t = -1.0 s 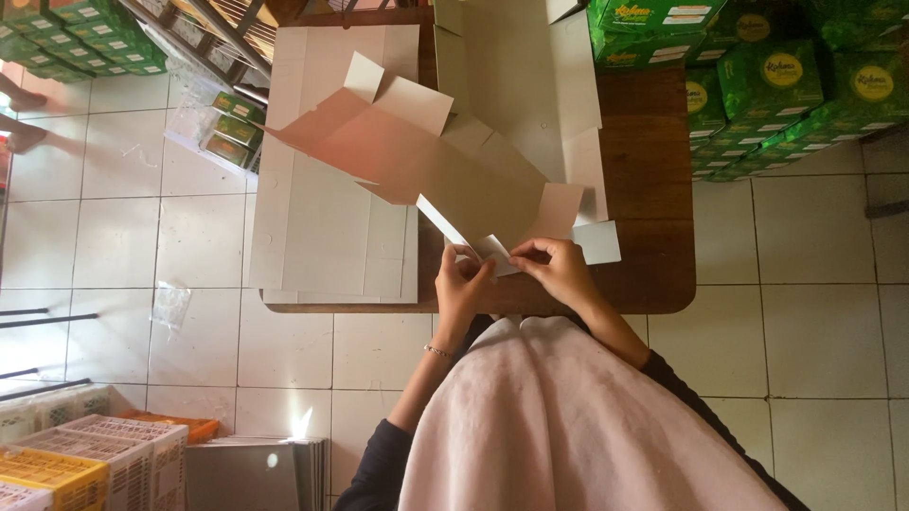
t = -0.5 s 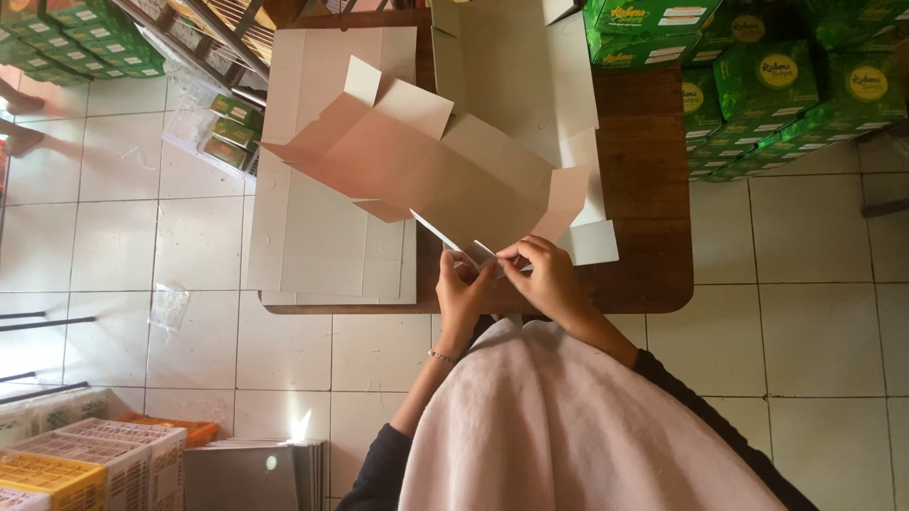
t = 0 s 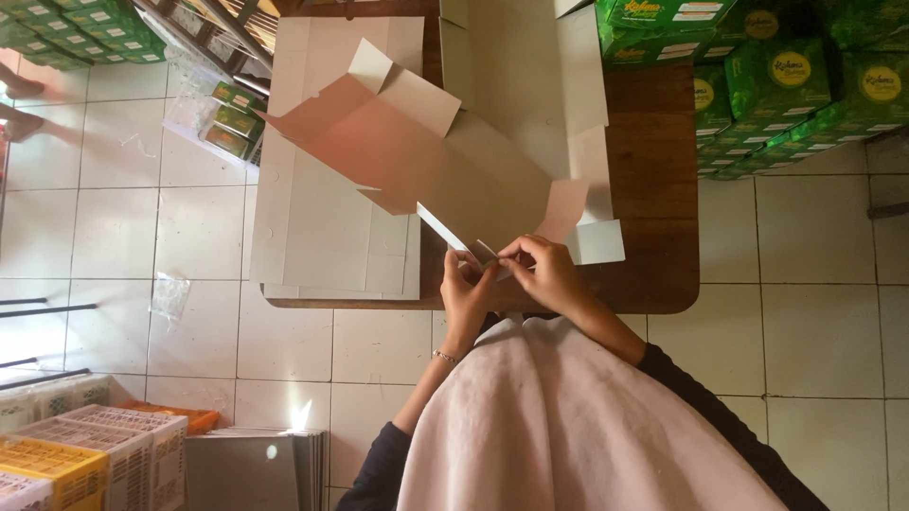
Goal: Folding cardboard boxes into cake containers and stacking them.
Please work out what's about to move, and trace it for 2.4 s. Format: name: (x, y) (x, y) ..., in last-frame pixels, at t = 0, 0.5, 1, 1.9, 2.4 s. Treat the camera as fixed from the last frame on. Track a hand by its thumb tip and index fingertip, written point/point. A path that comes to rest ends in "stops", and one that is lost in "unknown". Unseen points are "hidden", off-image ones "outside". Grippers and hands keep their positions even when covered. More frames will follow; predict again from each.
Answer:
partly folded cardboard cake box: (433, 159) (437, 162) (430, 165) (428, 163) (411, 158)
left hand: (493, 264)/(474, 263) (490, 267)/(472, 265) (482, 277)/(456, 273) (465, 282)/(451, 276) (436, 249)/(402, 238)
right hand: (504, 261)/(505, 255) (502, 258)/(498, 254) (482, 278)/(482, 275) (483, 253)/(477, 250) (533, 216)/(527, 211)

